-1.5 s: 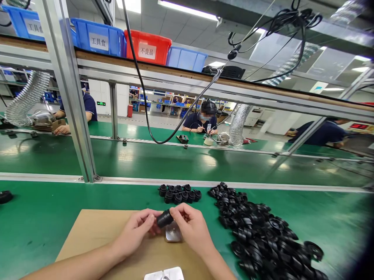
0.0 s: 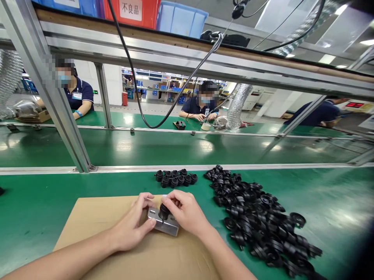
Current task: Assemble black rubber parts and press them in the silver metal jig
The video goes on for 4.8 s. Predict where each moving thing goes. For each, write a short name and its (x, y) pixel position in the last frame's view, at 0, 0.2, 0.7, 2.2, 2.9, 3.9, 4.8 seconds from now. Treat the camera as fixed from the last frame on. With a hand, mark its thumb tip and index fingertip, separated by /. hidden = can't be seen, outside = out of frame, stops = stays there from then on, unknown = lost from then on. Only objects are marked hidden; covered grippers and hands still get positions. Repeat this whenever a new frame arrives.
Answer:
black rubber part: (164, 211) (164, 211) (164, 209) (166, 237) (166, 236) hidden hidden
silver slotted metal jig base: (163, 222) (163, 222) (163, 221) (163, 242) (163, 241) (156, 222) (158, 223)
small square silver press block: hidden hidden hidden (168, 199) (166, 205) (167, 219) (167, 221)
left hand: (154, 220)/(153, 200) (154, 217)/(153, 199) (155, 215)/(153, 198) (151, 258)/(161, 215) (151, 257)/(162, 218) (152, 233)/(160, 207) (155, 237)/(161, 202)
right hand: (164, 197)/(168, 207) (163, 198)/(166, 209) (168, 212)/(159, 203) (171, 210)/(166, 188) (168, 212)/(161, 199) (171, 235)/(154, 208) (174, 236)/(155, 208)

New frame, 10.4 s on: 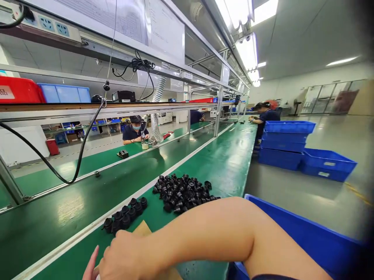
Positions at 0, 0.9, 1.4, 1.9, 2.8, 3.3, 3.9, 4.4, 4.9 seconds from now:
right hand: outside outside outside/(118, 276) outside outside outside/(128, 277) outside outside outside

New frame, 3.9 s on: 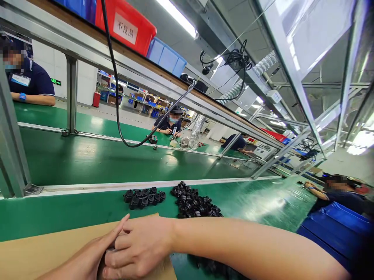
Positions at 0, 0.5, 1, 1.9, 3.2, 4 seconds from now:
black rubber part: hidden hidden hidden (120, 256) (174, 197) (180, 209)
silver slotted metal jig base: hidden outside outside outside (119, 275) (116, 271)
small square silver press block: hidden (117, 271) (115, 266) hidden (137, 239) (137, 239)
left hand: outside/(125, 220) outside/(125, 214) outside/(124, 213) (108, 272)/(127, 253) (114, 262)/(127, 238) (114, 257)/(125, 235)
right hand: (117, 266)/(105, 276) outside/(110, 268) (116, 274)/(109, 265) (126, 251)/(121, 259) (171, 198)/(174, 196) (175, 208)/(178, 204)

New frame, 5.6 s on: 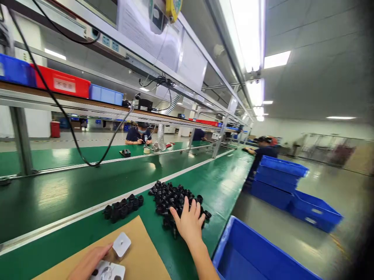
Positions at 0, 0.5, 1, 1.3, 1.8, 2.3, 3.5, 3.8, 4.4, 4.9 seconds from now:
small square silver press block: (122, 245) (122, 245) (122, 245) (122, 245) hidden hidden (121, 242) (121, 241) (126, 233) (129, 232)
black rubber part: hidden hidden (131, 206) (120, 229) (110, 255) (109, 254) (109, 269) stops
right hand: (173, 208)/(185, 198) (140, 194)/(142, 195) (134, 195)/(134, 201) (118, 214)/(127, 221) (110, 234)/(119, 240) (108, 238)/(118, 243) (122, 249)/(116, 232) (118, 242)/(118, 229) (129, 238)/(118, 228) (133, 236)/(120, 223)

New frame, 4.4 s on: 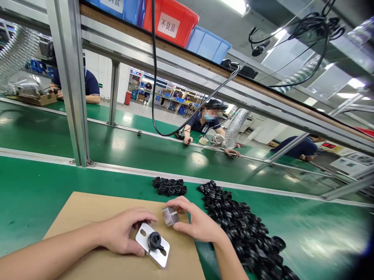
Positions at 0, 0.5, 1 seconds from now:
left hand: (145, 263)/(157, 223) (144, 256)/(157, 219) (146, 251)/(159, 211)

